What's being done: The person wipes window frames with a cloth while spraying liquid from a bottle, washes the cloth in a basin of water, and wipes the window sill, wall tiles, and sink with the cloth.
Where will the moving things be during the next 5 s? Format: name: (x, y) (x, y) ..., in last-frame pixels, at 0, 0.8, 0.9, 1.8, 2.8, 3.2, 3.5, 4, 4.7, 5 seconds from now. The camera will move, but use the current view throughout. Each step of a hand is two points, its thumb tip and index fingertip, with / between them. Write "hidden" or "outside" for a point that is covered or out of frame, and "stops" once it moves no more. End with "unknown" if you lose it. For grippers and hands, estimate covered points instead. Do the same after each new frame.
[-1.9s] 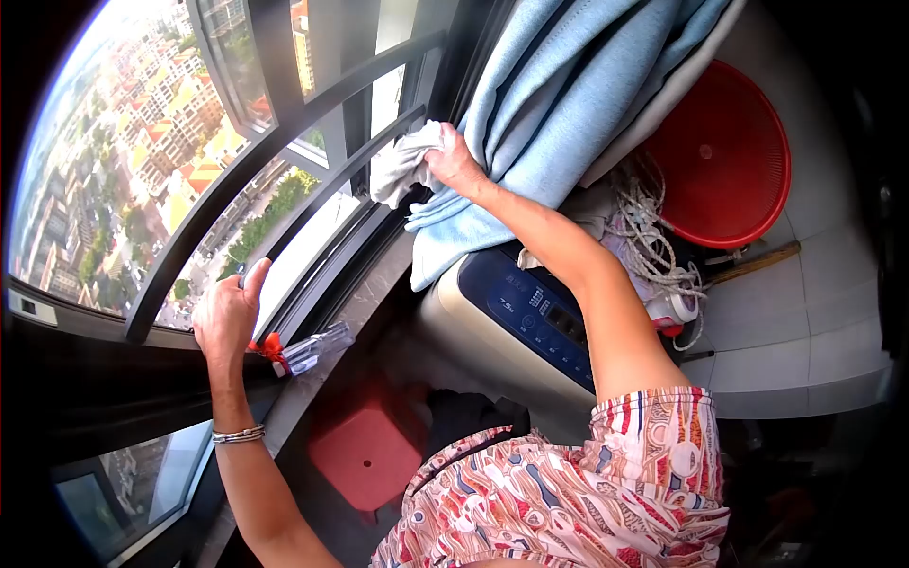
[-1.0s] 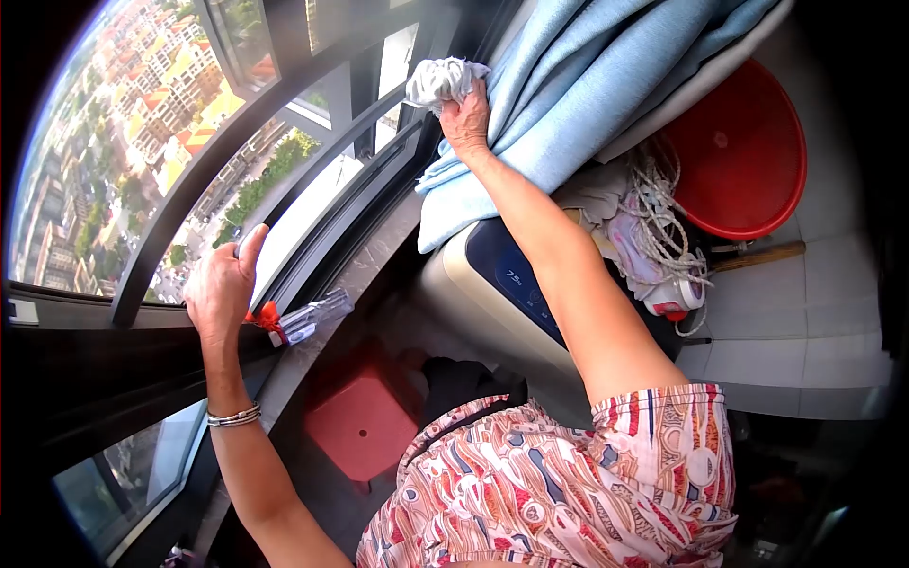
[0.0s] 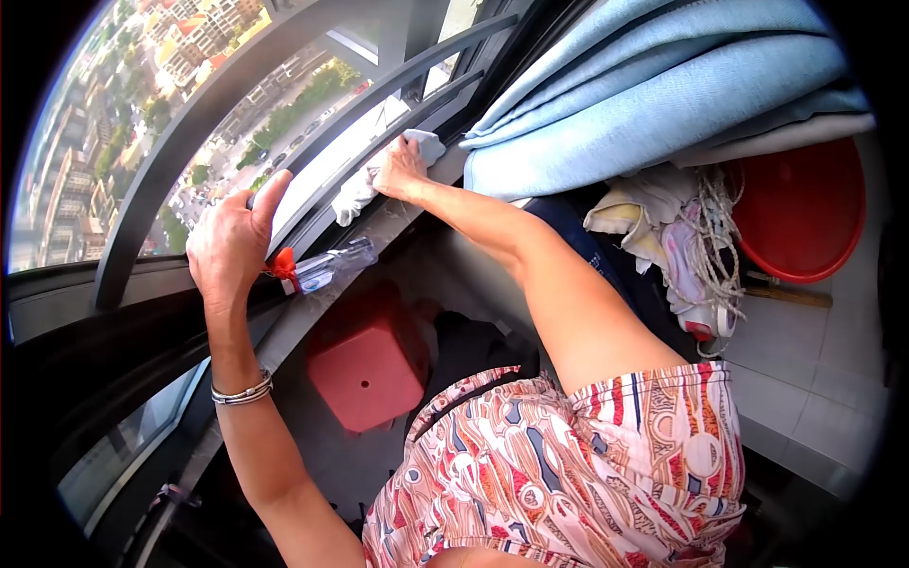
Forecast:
white cleaning cloth: (368, 182) (413, 139) (399, 152) (386, 119) (384, 119) (318, 109) (364, 100) (384, 107) (348, 85) (395, 111)
right hand: (376, 176)/(387, 152) (424, 110)/(444, 103) (397, 134)/(418, 121) (356, 118)/(369, 97) (359, 131)/(366, 110) (333, 122)/(328, 105) (349, 95)/(353, 84) (323, 78)/(321, 62) (358, 88)/(359, 68) (382, 110)/(375, 93)

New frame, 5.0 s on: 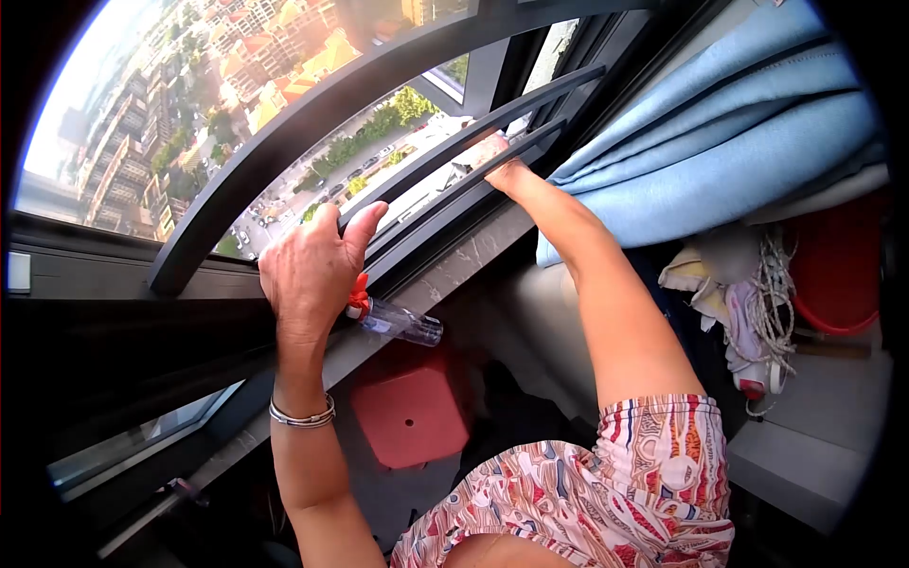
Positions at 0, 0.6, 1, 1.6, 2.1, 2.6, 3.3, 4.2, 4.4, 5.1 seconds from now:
white cleaning cloth: (476, 152) (479, 145) (437, 208) (373, 261) (459, 195) (471, 187) (391, 245) hidden hidden (386, 243)
clear plastic bottle with red ribbon: (398, 322) (398, 322) (398, 322) (398, 322) (398, 322) (398, 322) (397, 358) (393, 381) (394, 381) (389, 388)
left hand: (379, 211)/(331, 243) (380, 207)/(327, 241) (379, 203)/(328, 233) (378, 206)/(329, 237) (371, 216)/(333, 194) (400, 350)/(378, 340) (403, 358)/(391, 346) (393, 388)/(392, 376) (394, 389)/(396, 376) (373, 393)/(402, 384)
right hand: (464, 150)/(457, 132) (476, 145)/(492, 132) (425, 212)/(413, 193) (400, 262)/(392, 256) (487, 192)/(481, 188) (453, 207)/(470, 173) (381, 229)/(371, 206) (330, 277)/(326, 287) (360, 229)/(363, 223) (363, 227)/(356, 214)

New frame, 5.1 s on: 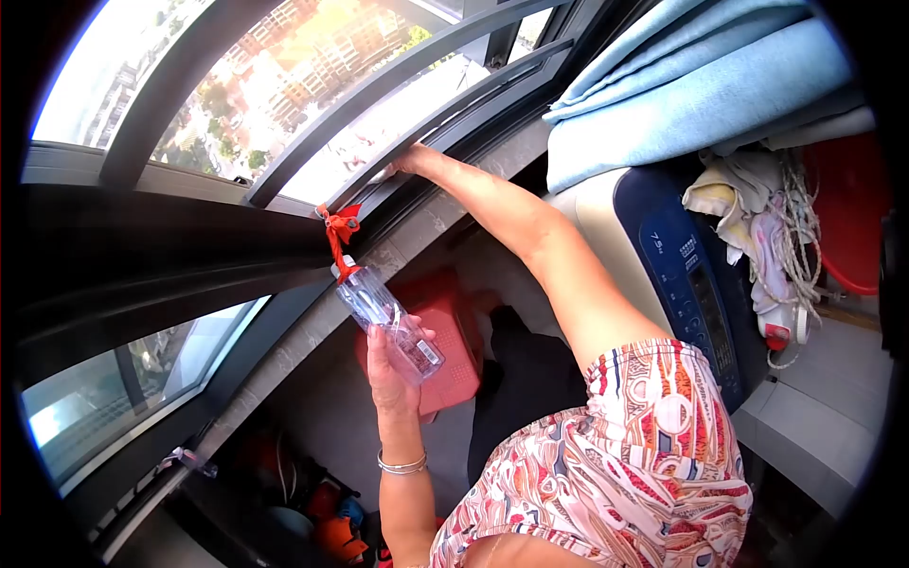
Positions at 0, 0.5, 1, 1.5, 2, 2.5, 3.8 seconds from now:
white cleaning cloth: (384, 169) (538, 93) (538, 103) (465, 164) (532, 124) hidden (413, 234)
clear plastic bottle with red ribbon: (388, 322) (400, 317) (392, 322) (398, 322) (405, 306) (427, 273) (395, 306)
left hand: (369, 328)/(403, 318) (388, 326)/(405, 314) (381, 329)/(399, 317) (386, 327)/(405, 317) (395, 310)/(407, 297) (421, 275)/(428, 265) (389, 318)/(394, 301)
right hand: (358, 153)/(351, 142) (526, 128)/(547, 121) (514, 106)/(528, 110) (437, 185)/(451, 168) (520, 114)/(526, 124) (584, 102)/(592, 102) (383, 286)/(378, 260)

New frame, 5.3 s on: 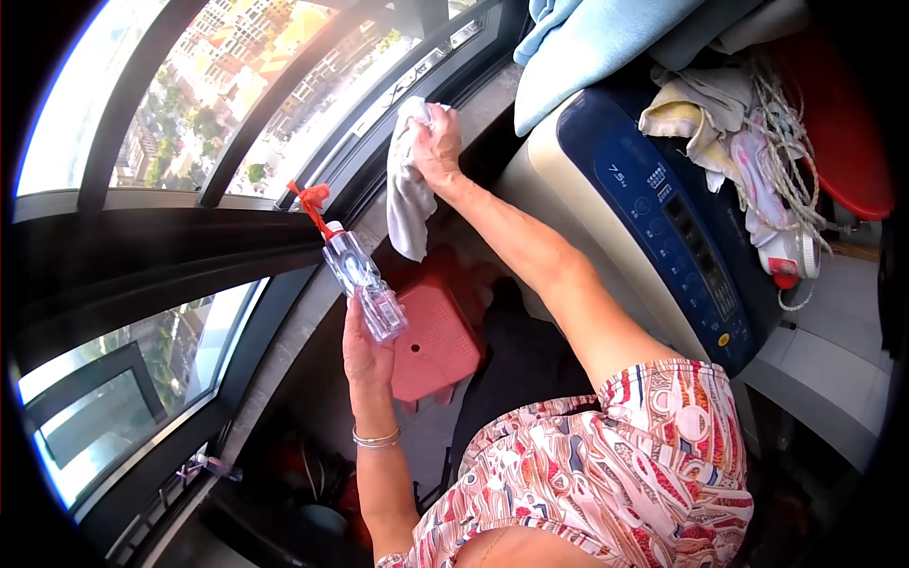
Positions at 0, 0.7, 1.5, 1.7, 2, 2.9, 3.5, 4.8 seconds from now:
white cleaning cloth: (409, 173) (371, 158) (476, 80) (424, 139) (367, 197) (343, 235) (286, 231) (294, 206)
clear plastic bottle with red ribbon: (364, 284) (370, 281) (379, 248) (378, 243) (373, 254) (396, 228) (369, 229) (369, 229)
left hand: (348, 301)/(368, 285) (354, 300)/(374, 283) (369, 264)/(381, 249) (367, 261)/(379, 242) (361, 276)/(372, 254) (397, 232)/(410, 225) (133, 301)/(80, 334) (89, 265)/(52, 325)
right hand: (415, 122)/(424, 108) (345, 204)/(339, 186) (432, 72)/(437, 63) (366, 155)/(363, 144) (347, 237)/(341, 222) (345, 268)/(336, 247) (251, 272)/(251, 263) (262, 245)/(253, 233)

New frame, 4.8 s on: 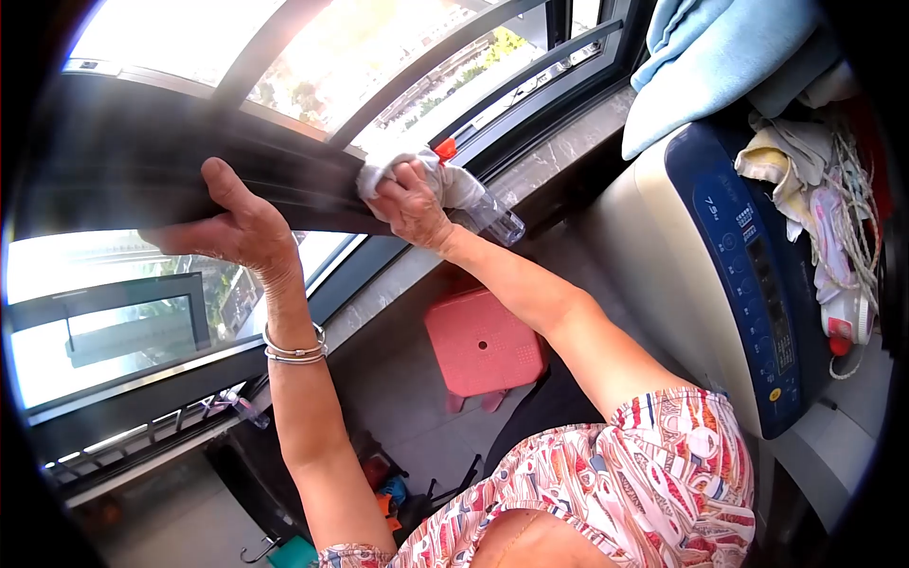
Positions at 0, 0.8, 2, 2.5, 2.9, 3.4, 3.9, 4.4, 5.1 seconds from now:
white cleaning cloth: (416, 172) (70, 219) hidden (203, 137) (415, 211) (420, 230) (433, 229) (463, 221) (436, 239)
left hand: (212, 151)/(140, 200) (80, 277)/(78, 241) (95, 282)/(83, 250) (72, 209)/(56, 217) (153, 116)/(58, 196) (155, 124)/(46, 202) (153, 140)/(49, 203) (181, 146)/(60, 215) (149, 125)/(46, 207)

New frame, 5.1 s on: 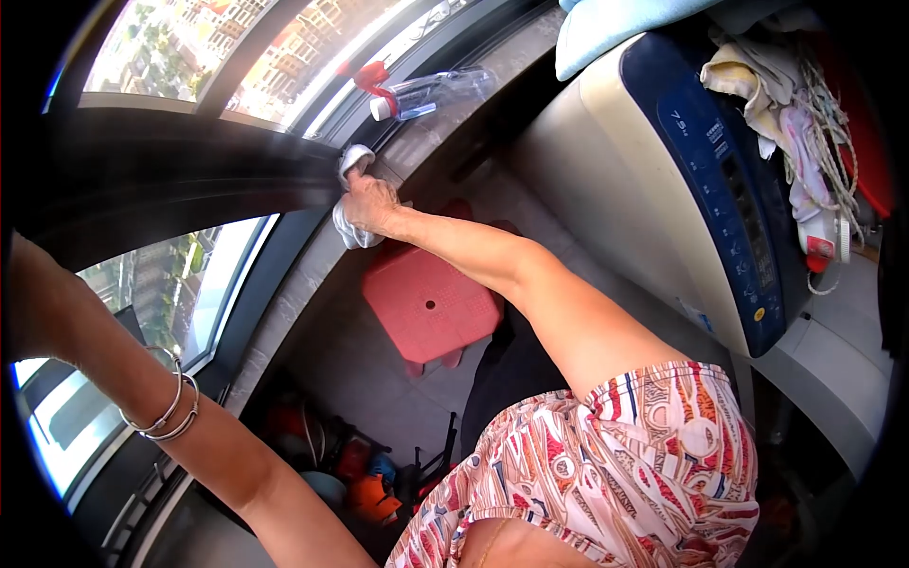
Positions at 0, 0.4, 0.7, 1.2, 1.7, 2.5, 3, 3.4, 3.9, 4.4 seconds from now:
white cleaning cloth: (354, 203) (353, 213) (362, 217) (357, 205) (360, 214) (317, 246) (361, 205) (459, 106) (489, 75) (537, 76)
clear plastic bottle with red ribbon: (435, 92) (435, 92) (435, 92) (435, 92) (435, 92) (435, 92) (435, 92) (435, 92) (433, 92) (430, 145)
right hand: (348, 198)/(359, 166) (348, 205)/(344, 175) (356, 196)/(355, 181) (353, 192)/(352, 186) (348, 195)/(345, 180) (328, 252)/(305, 249) (369, 215)/(352, 220) (459, 126)/(439, 118) (484, 93)/(469, 85) (538, 34)/(538, 35)

